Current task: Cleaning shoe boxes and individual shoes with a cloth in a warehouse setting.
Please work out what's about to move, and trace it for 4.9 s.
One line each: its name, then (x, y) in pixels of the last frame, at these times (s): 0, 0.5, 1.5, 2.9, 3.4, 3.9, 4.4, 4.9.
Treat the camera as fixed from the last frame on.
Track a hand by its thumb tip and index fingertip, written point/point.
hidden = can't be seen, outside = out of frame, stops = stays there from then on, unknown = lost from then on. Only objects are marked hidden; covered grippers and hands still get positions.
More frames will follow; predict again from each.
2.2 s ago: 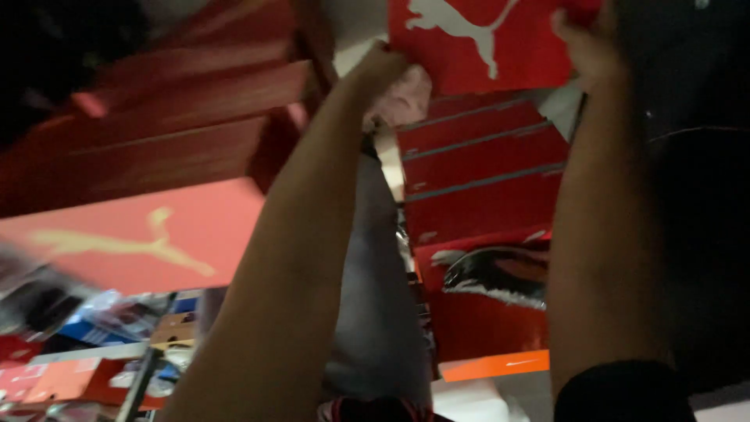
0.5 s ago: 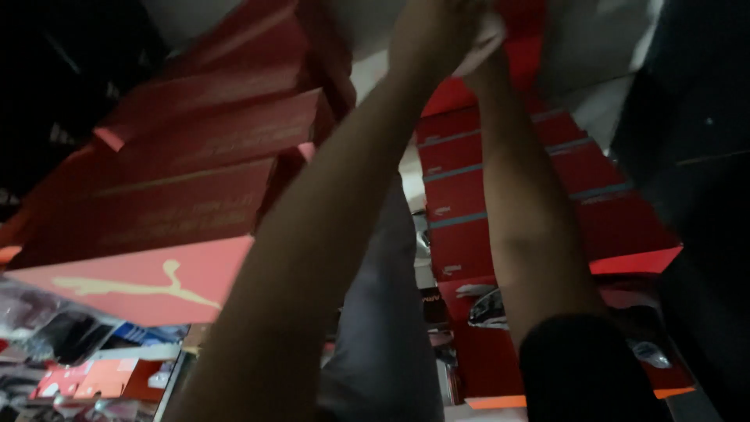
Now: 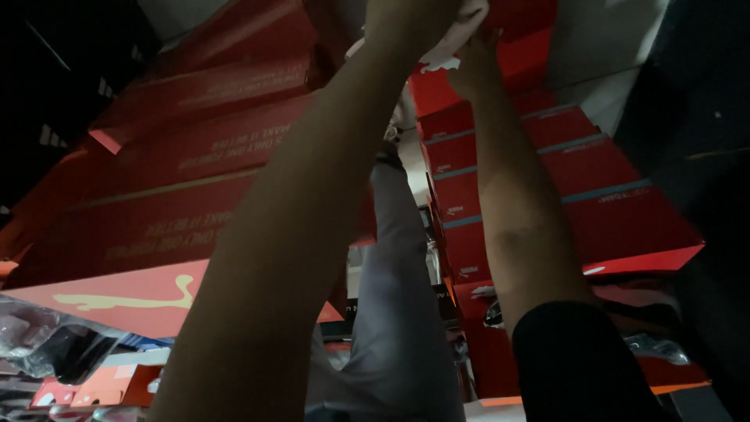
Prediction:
pink cloth: hidden hidden (220, 369) (306, 260) (299, 339) outside (291, 405) (226, 358)
red Puma shoe box: (498, 59) (578, 64) stops
red Puma shoe box: hidden hidden (162, 359) (236, 280) (214, 366) outside (223, 400) outside
right hand: (451, 71)/(450, 37) (471, 22)/outside (225, 372)/(199, 356) (286, 254)/(300, 244) (283, 333)/(282, 307) (262, 421)/(221, 396) (276, 401)/(232, 386) (245, 347)/(215, 349)

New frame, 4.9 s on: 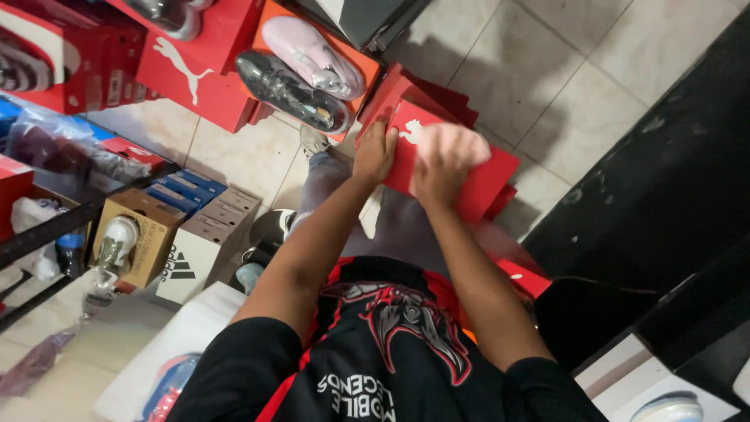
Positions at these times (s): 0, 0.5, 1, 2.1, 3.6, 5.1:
pink cloth: (455, 147) (460, 147) (526, 136) (462, 111) (514, 131) (538, 148)
red Puma shoe box: (448, 166) (454, 151) (471, 127) (491, 141) (500, 117) (518, 120)
left hand: (394, 129)/(388, 123) (406, 129)/(393, 114) (402, 118)/(393, 107) (413, 116)/(404, 104) (399, 98)/(399, 75) (414, 96)/(420, 88)
right hand: (416, 154)/(431, 131) (454, 136)/(463, 115) (493, 130)/(492, 107) (446, 101)/(450, 86) (471, 139)/(494, 115) (500, 154)/(515, 129)

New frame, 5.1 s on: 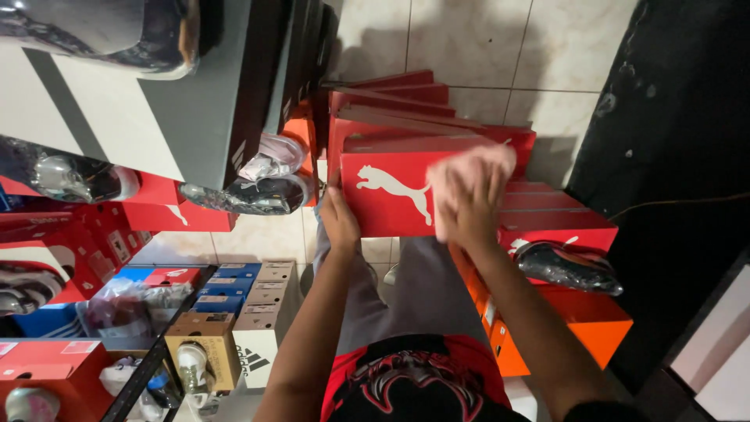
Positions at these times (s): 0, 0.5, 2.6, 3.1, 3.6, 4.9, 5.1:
pink cloth: (469, 176) (489, 185) (408, 237) (396, 248) (398, 247) (356, 280) (308, 240)
red Puma shoe box: (412, 190) (422, 186) (438, 202) (447, 214) (449, 206) (425, 212) (382, 213)
left hand: (330, 188)/(339, 168) (340, 181)/(331, 167) (397, 201)/(357, 174) (400, 207)/(366, 180) (397, 207)/(361, 178) (357, 293)/(349, 261) (324, 251)/(308, 229)
right hand: (436, 198)/(435, 171) (453, 190)/(463, 162) (398, 233)/(401, 243) (397, 237)/(393, 243) (393, 241)/(398, 252) (395, 312)/(381, 284) (403, 212)/(410, 167)

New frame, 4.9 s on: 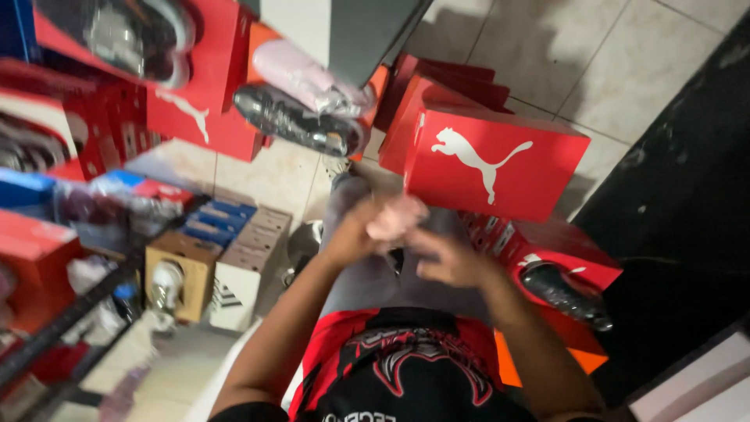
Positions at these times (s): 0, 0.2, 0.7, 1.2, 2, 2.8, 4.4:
pink cloth: (396, 219) (349, 169) (358, 170) (338, 174) (414, 62) (501, 67) (418, 40)
red Puma shoe box: (492, 162) (441, 156) (422, 149) (409, 144) (439, 129) (452, 117) (456, 126)
left hand: (395, 233)/(393, 198) (365, 184)/(351, 158) (369, 165)/(364, 155) (342, 164)/(347, 164) (453, 93)/(400, 57) (513, 93)/(515, 83) (448, 68)/(443, 36)
right hand: (422, 265)/(411, 235) (459, 162)/(484, 113) (443, 150)/(465, 103) (443, 145)/(467, 101) (559, 120)/(551, 90) (549, 115)/(558, 90) (548, 131)/(549, 113)

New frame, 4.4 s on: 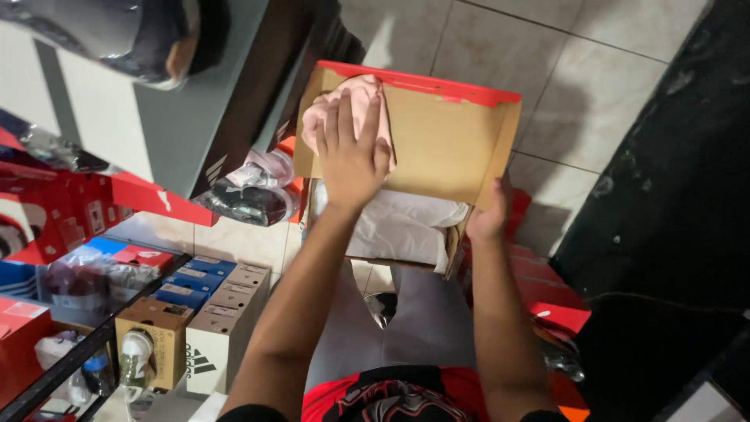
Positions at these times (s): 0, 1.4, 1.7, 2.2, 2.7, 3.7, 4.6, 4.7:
pink cloth: (349, 115) (488, 127) (400, 110) (483, 135) (312, 297) (490, 254) (473, 194) (469, 195)
red Puma shoe box: (401, 188) (414, 175) (422, 177) (412, 173) (404, 207) (620, 202) (519, 166) (518, 167)
left hand: (383, 139)/(373, 110) (495, 156)/(508, 122) (429, 140)/(428, 104) (484, 164)/(501, 135) (304, 269)/(319, 276) (496, 215)/(495, 197) (479, 170)/(464, 170) (475, 178)/(462, 177)
right hand: (499, 179)/(500, 159) (526, 179)/(518, 160) (528, 183)/(524, 162) (522, 180)/(520, 164) (541, 216)/(498, 184) (671, 216)/(684, 203) (542, 170)/(547, 169) (539, 173)/(543, 172)

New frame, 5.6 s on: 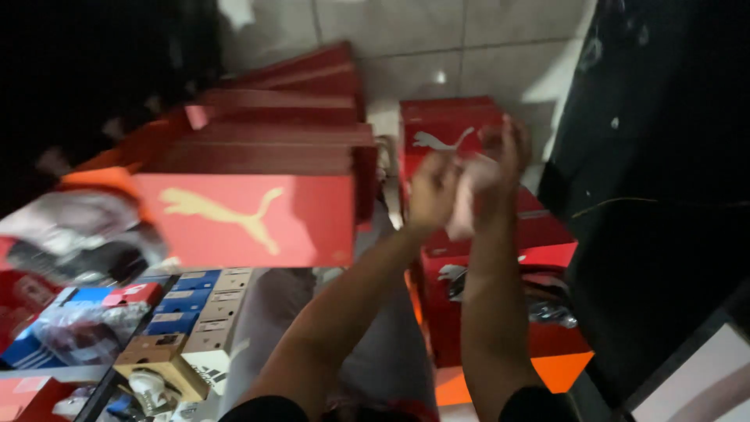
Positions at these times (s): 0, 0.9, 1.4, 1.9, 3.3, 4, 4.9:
pink cloth: (471, 193) outside (157, 314) (229, 263) outside (123, 349) (193, 329)
red Puma shoe box: (55, 262) (55, 262) (104, 259) (146, 246) (121, 360) (121, 357) (160, 349)
left hand: (452, 165)/(455, 163) outside/(12, 412) (102, 260)/(87, 249) (123, 247)/(97, 241) (102, 316)/(84, 298) (51, 328)/(55, 290) (108, 301)/(102, 273)
right hand: (507, 130)/(503, 123) outside (138, 296)/(147, 300) (210, 240)/(236, 266) (182, 390)/outside (128, 356)/(95, 338) (165, 335)/(148, 312)

